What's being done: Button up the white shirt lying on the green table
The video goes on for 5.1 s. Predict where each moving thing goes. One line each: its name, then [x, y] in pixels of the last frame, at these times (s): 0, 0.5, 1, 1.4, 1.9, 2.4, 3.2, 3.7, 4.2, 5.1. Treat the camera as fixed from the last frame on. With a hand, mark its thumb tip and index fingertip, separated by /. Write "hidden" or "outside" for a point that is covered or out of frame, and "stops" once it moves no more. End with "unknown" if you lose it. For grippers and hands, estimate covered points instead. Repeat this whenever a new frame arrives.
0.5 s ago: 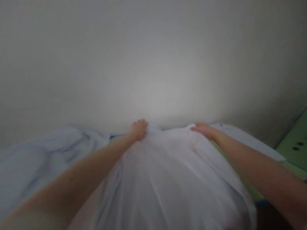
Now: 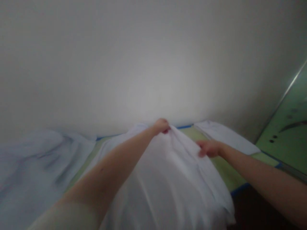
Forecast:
white long-sleeved shirt: [161, 182] [159, 182] [154, 189] [134, 183] [135, 175] [131, 172] [129, 168] [128, 168] [126, 166] [125, 165]
left hand: [170, 130]/[169, 129] [168, 128]/[167, 126] [161, 142]/[160, 138] [137, 143]/[130, 141] [129, 137]/[128, 140] [129, 137]/[124, 139] [126, 136]/[126, 137] [124, 136]/[122, 140] [123, 135]/[124, 137] [121, 134]/[123, 135]
right hand: [202, 158]/[190, 155] [269, 172]/[261, 176] [168, 119]/[165, 116] [134, 131]/[131, 129] [133, 136]/[134, 138] [132, 137]/[130, 134] [131, 129]/[132, 129] [130, 133]/[130, 131] [127, 133]/[124, 130] [122, 132]/[123, 126]

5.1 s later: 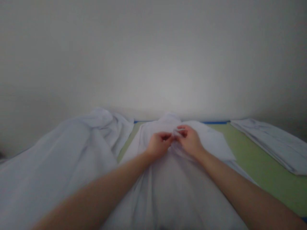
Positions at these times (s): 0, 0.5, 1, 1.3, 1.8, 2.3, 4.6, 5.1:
white long-sleeved shirt: [176, 179] [173, 178] [172, 177] [172, 176] [171, 174] [170, 173] [172, 180] [165, 164]
left hand: [174, 138]/[175, 139] [171, 137]/[171, 140] [170, 139]/[171, 139] [169, 138]/[171, 136] [170, 140]/[170, 137] [167, 134]/[166, 134] [130, 213]/[139, 219] [156, 111]/[154, 108]
right hand: [176, 136]/[177, 129] [176, 136]/[174, 131] [175, 137]/[171, 133] [174, 136]/[169, 132] [172, 137]/[166, 133] [172, 135]/[167, 135] [163, 140]/[160, 137] [186, 118]/[170, 123]

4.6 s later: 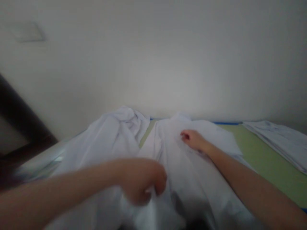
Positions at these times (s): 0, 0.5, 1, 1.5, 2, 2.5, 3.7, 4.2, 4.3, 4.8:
white long-sleeved shirt: [188, 176] [182, 163] [183, 165] [183, 165] [182, 163] [181, 163] [180, 161] stops
left hand: [148, 191]/[155, 199] [177, 108]/[176, 106] [199, 133]/[196, 129] [192, 121]/[191, 122] [187, 119]/[187, 120] [187, 119]/[188, 120] [185, 122]/[187, 124] [183, 124]/[187, 126] [182, 122]/[186, 123] [183, 121]/[184, 123]
right hand: [183, 139]/[180, 136] [210, 118]/[191, 122] unknown

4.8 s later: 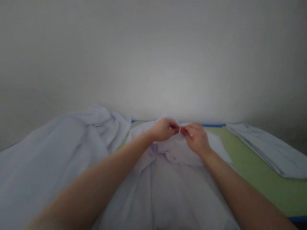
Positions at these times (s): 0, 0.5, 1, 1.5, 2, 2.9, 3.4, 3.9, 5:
white long-sleeved shirt: [173, 181] [172, 180] [172, 178] [171, 177] [171, 176] [169, 174] [175, 171] [175, 167] [173, 152]
left hand: [177, 131]/[179, 133] [180, 128]/[179, 131] [180, 129]/[180, 132] [180, 133]/[179, 132] [179, 133]/[182, 128] [161, 105]/[164, 101] [80, 109]/[66, 96] [146, 116]/[144, 109] [163, 120]/[164, 117]
right hand: [183, 131]/[181, 130] [182, 131]/[182, 132] [182, 130]/[182, 132] [183, 131]/[183, 131] [182, 131]/[180, 129] [171, 148]/[169, 128] [218, 121]/[218, 116] [244, 126]/[249, 122] [177, 120]/[177, 119]

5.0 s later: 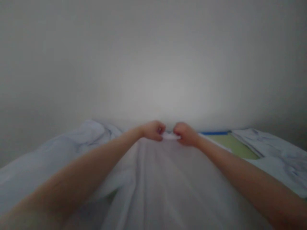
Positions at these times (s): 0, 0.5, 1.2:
white long-sleeved shirt: [175, 187] [184, 195] [189, 201]
left hand: [160, 139]/[162, 136] [158, 115]/[159, 116] [166, 128]/[163, 124]
right hand: [179, 138]/[178, 137] [190, 119]/[185, 115] [199, 111]/[199, 111]

